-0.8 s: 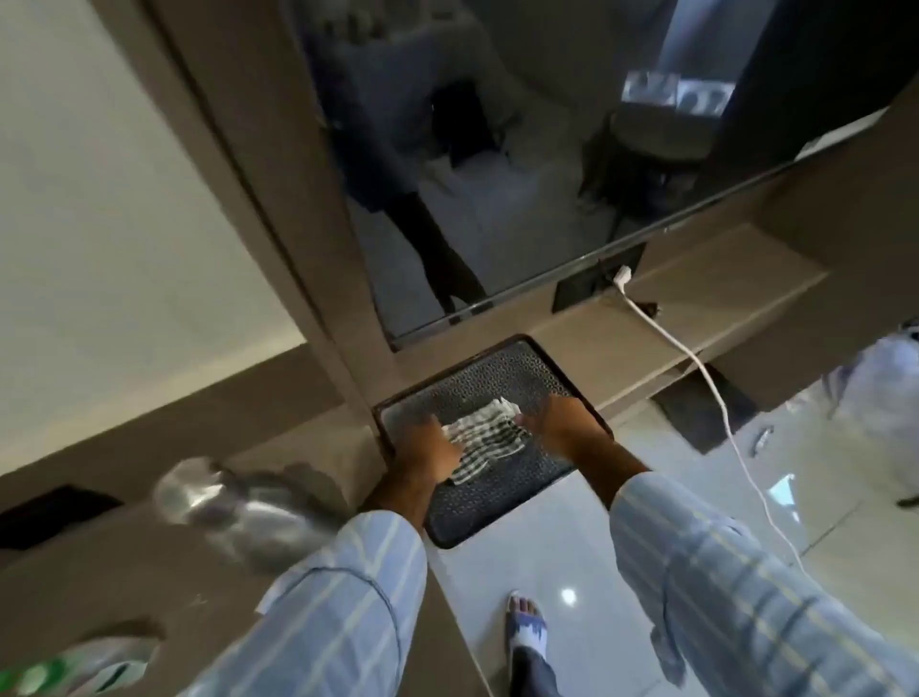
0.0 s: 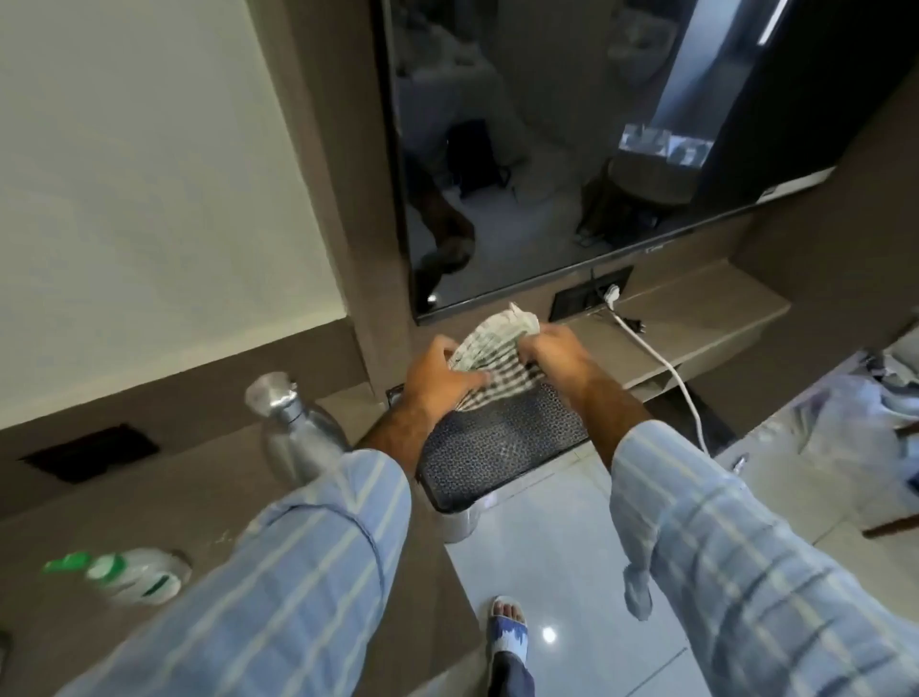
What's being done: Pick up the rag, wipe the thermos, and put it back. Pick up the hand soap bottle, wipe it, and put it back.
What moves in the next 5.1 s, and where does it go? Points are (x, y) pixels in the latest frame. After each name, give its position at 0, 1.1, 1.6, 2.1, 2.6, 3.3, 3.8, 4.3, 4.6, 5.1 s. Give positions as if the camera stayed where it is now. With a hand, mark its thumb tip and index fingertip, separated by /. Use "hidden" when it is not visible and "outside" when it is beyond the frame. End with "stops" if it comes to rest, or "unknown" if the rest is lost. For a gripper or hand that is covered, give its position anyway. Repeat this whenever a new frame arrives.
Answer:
checkered rag: (497, 359) (232, 462) (270, 453) (259, 491) outside (39, 519) outside outside outside (139, 526)
steel thermos: (299, 431) (319, 449) (343, 435) (338, 441) (353, 435) stops
hand soap bottle with green pump: (136, 575) (136, 575) (136, 575) (136, 575) (136, 575) (112, 572) (58, 579) (15, 531) (61, 490) (194, 457)
left hand: (497, 379)/(470, 358) (243, 449)/(255, 435) (274, 463)/(283, 445) (270, 482)/(283, 471) outside outside (2, 502)/(34, 499) outside outside (170, 540)/(155, 527)
right hand: (522, 364)/(514, 358) (244, 372)/(226, 359) (250, 364)/(233, 354) (243, 365)/(234, 366) (59, 470)/(90, 438) (70, 608)/(99, 564) outside/(26, 573) outside (19, 502)/(70, 477) (181, 479)/(202, 445)

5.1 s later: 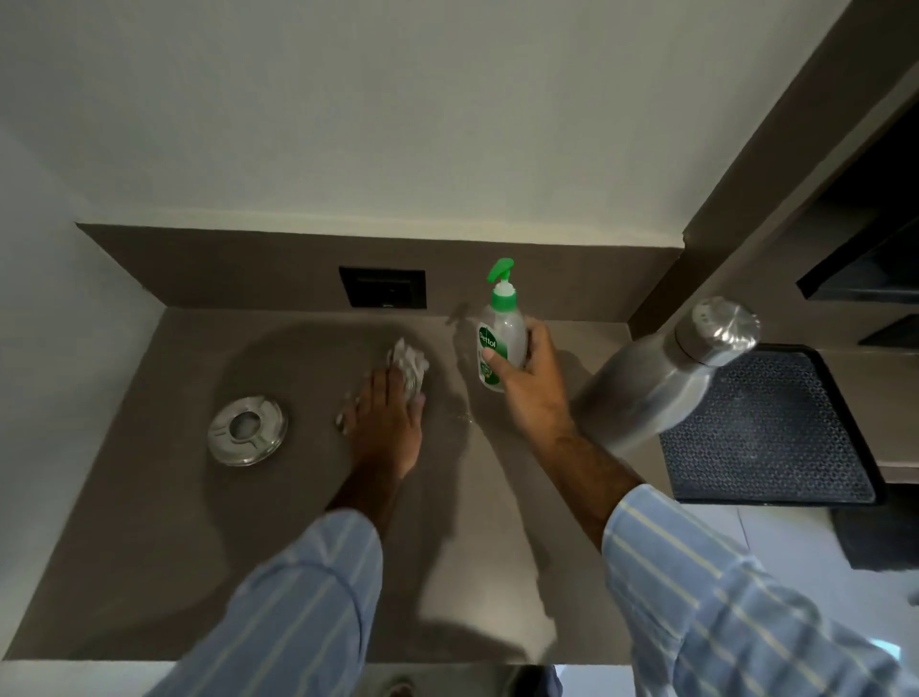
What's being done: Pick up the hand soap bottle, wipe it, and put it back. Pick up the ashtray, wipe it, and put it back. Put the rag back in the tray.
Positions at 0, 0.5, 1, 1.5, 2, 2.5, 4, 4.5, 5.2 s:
checkered rag: (402, 371) (483, 661) (320, 507) (180, 399) (232, 378) (267, 360) (132, 533) (653, 151) (779, 421)
hand soap bottle with green pump: (501, 338) (458, 375) (406, 413) stops
round metal ashtray: (246, 430) (246, 430) (246, 430) (246, 430) (244, 440) hidden (204, 466) hidden hidden
left hand: (427, 398)/(408, 377) (437, 663)/(490, 657) (312, 528)/(315, 510) (193, 408)/(189, 398) (237, 388)/(243, 374) (242, 390)/(250, 364) (126, 529)/(159, 496) (601, 162)/(604, 164) (757, 420)/(736, 407)
right hand: (486, 354)/(508, 328) (442, 397)/(461, 367) (397, 448)/(399, 397) (289, 445)/(293, 452) (249, 390)/(229, 392) (258, 386)/(236, 383) (147, 401)/(197, 436) (812, 53)/(779, 9) (815, 423)/(827, 442)

